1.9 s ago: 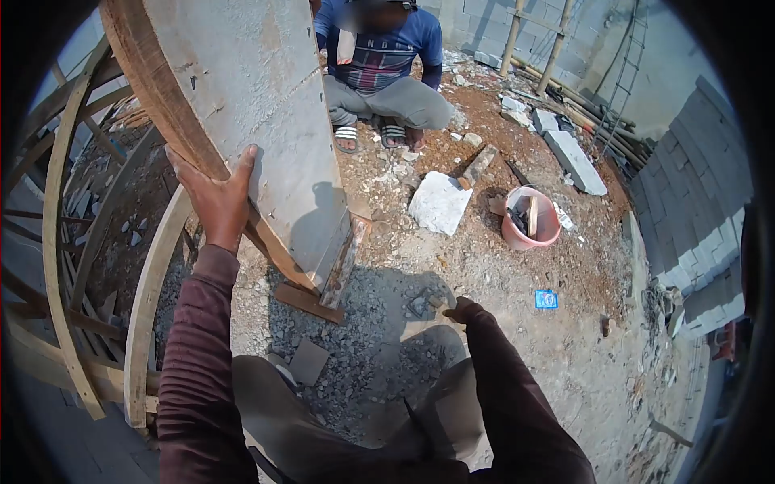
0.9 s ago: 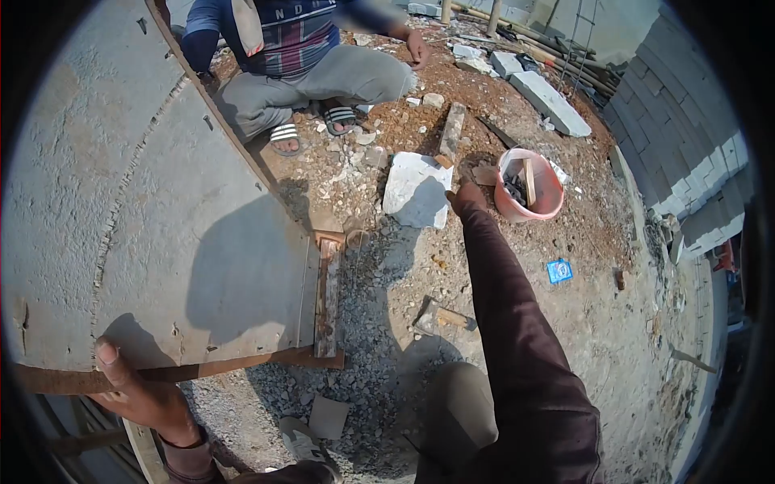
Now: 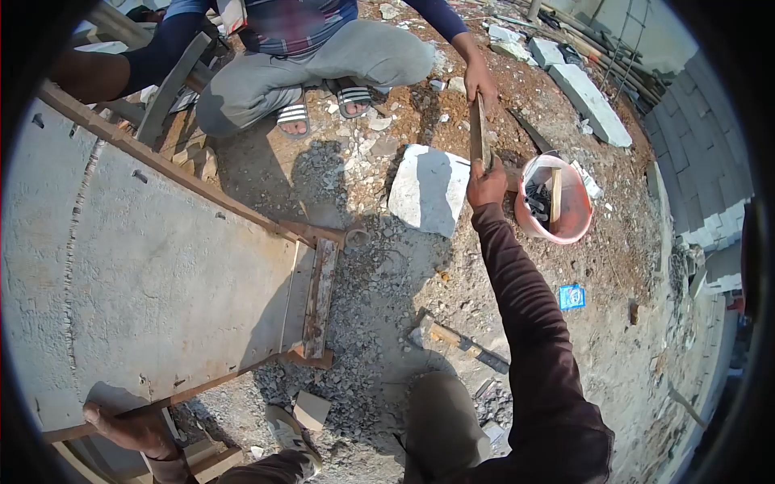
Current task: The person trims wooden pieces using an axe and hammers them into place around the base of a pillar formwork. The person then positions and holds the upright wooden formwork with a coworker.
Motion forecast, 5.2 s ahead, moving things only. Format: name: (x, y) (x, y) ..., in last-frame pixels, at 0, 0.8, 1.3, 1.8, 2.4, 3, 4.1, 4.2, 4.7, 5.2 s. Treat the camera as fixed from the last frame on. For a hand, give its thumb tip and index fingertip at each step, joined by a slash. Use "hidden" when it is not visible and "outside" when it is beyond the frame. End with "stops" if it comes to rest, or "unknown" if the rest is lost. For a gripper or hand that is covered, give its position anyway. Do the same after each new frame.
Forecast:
weathered short wooden plank: (481, 133) (474, 384) outside (209, 408) (265, 289) (273, 285) (270, 274) (266, 277) (262, 279) (248, 275)
left hand: (88, 402)/(82, 378) outside outside (213, 431)/(215, 418) (248, 301)/(253, 293) (258, 296)/(262, 289) (257, 290)/(260, 290) (254, 295)/(256, 293) (253, 295)/(249, 293) (244, 304)/(231, 283)
right hand: (475, 159)/(482, 160) (612, 447)/(566, 441) outside (362, 457)/(378, 441) (374, 424)/(393, 408) (442, 361)/(457, 339) (451, 364)/(467, 349) stops

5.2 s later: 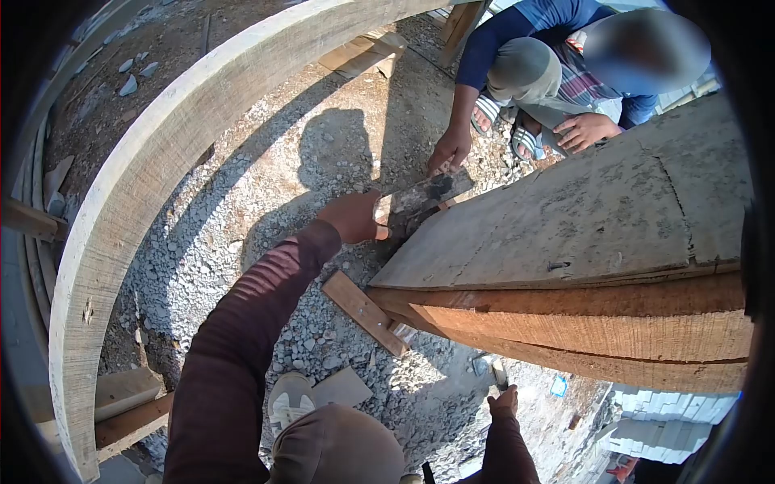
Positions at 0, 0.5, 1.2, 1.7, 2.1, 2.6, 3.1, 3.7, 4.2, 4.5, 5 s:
weathered short wooden plank: (395, 206) (319, 204) (278, 233) (383, 207) (412, 222) (410, 225) (406, 228) (404, 230) (406, 228) (398, 224) (402, 220)
left hand: (387, 236)/(372, 198) (310, 221)/(295, 186) (262, 236)/(262, 191) (397, 231)/(377, 218) (423, 236)/(402, 223) (416, 239)/(399, 224) (407, 241)/(395, 231) (405, 242)/(390, 231) (407, 241)/(394, 233) (400, 227)/(386, 225) (401, 227)/(390, 225)
right hand: (488, 398)/(509, 389) (463, 383)/(474, 368) (308, 274)/(324, 256) (355, 266)/(361, 256) (373, 405)/(381, 383) (403, 405)/(412, 389) (402, 402)/(410, 384) (409, 404)/(417, 389) (458, 389)/(466, 383) (457, 395)/(469, 390) (459, 390)/(470, 389)

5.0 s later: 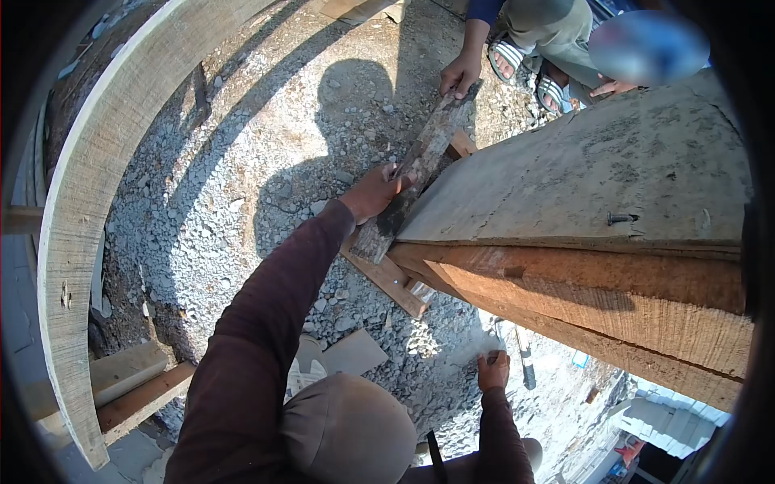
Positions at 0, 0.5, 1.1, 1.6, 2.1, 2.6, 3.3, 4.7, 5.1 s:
weathered short wooden plank: (418, 167) (423, 175) (419, 174) (422, 179) (420, 175) (421, 176) (424, 174) (415, 183) (414, 183)
wooden-handled axe: (524, 351) (524, 351) (516, 352) (443, 357) (349, 263) (331, 243) (370, 320) (359, 284) (368, 290)
left hand: (417, 174)/(405, 173) (423, 183)/(408, 177) (423, 183)/(401, 175) (428, 186)/(408, 173) (424, 185)/(408, 173) (419, 189)/(408, 179) (430, 188)/(409, 178) (418, 192)/(396, 184) (417, 194)/(405, 187)
right hand: (479, 355)/(491, 355) (483, 353)/(494, 353) (508, 368)/(521, 365) (457, 399)/(452, 399) (405, 334)/(398, 333) (408, 327)/(398, 331) (400, 372)/(404, 375) (396, 327)/(391, 332) (400, 335)/(400, 340)

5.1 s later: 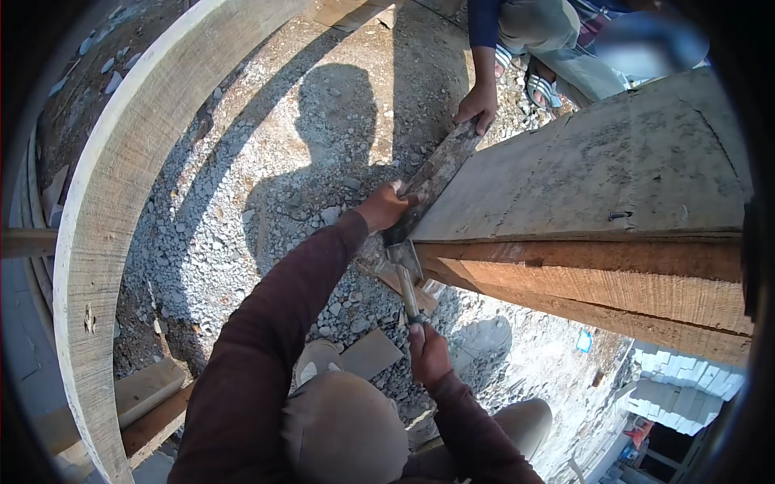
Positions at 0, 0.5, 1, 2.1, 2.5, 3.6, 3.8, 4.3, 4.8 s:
weathered short wooden plank: (424, 186) (424, 185) (421, 187) (402, 260) stops
wooden-handled axe: (407, 288) (400, 289) (402, 288) (557, 288) (376, 279) (390, 280) (646, 424) outside (423, 276)
left hand: (424, 196)/(410, 190) (424, 196)/(395, 179) (419, 202)/(398, 190) (351, 406)/(349, 407) (356, 414)/(353, 415) (358, 417)/(356, 417) (362, 420)/(359, 421) (368, 428)/(365, 429) (358, 418)/(355, 420)
right hand: (420, 331)/(418, 336) (412, 319)/(416, 329) (417, 335)/(417, 343) (531, 426)/(475, 365) (398, 318)/(399, 319) (410, 327)/(413, 334) (534, 467)/(488, 385) outside/(516, 424) (420, 331)/(416, 326)

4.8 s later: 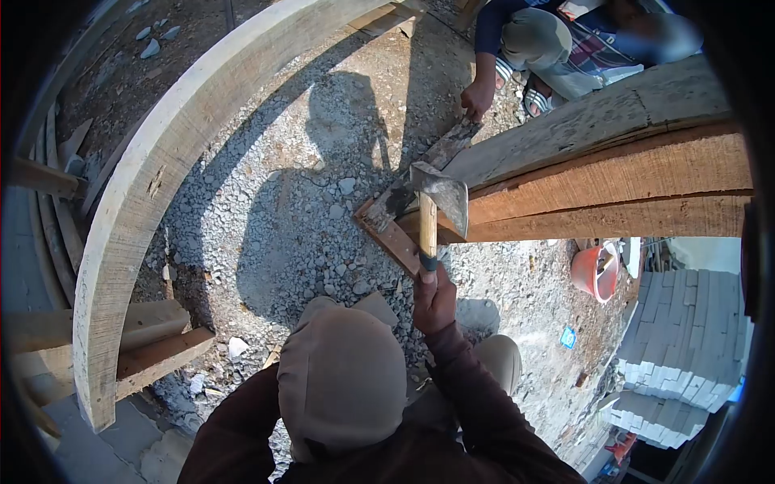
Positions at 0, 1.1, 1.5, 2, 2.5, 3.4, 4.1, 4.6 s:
wooden-handled axe: (427, 226) (525, 475) outside (639, 387) (633, 323) (635, 275) (652, 242) (660, 219)
left hand: (354, 377)/(350, 380) (440, 360)/(404, 339) unknown
right hand: (423, 271)/(418, 274) outside outside (650, 392)/(643, 401) (648, 324)/(644, 328) (639, 288)/(635, 289) (650, 250)/(650, 256) (654, 230)/(653, 235)

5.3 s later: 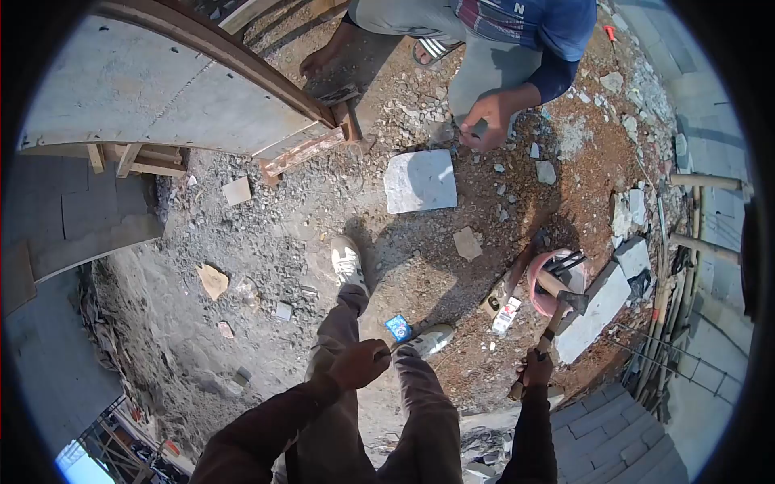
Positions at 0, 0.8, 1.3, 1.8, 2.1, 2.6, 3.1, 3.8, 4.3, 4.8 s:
wooden-handled axe: (552, 327) (362, 193) (367, 163) (367, 163) (367, 163) (367, 163) (367, 163) (383, 194) (369, 289) hidden
metal nail: (395, 347) (339, 128) (269, 143) (259, 173) (273, 160) (280, 160) (322, 141) (323, 213) hidden hidden
left hand: (390, 360)/(385, 353) (341, 130)/(341, 131) (273, 142)/(270, 141) (262, 171)/(261, 172) (272, 161)/(272, 160) (280, 163)/(279, 161) (318, 147)/(318, 145) (326, 215)/(325, 213) (276, 285)/(274, 285) (326, 390)/(321, 379)
right hand: (529, 350)/(530, 353) (368, 217)/(380, 221) (342, 82)/(345, 79) (336, 91)/(341, 87) (343, 103)/(345, 100) (365, 124)/(360, 118) (381, 140)/(382, 135) (397, 212)/(403, 209) (367, 308)/(380, 323) (462, 375)/(471, 372)

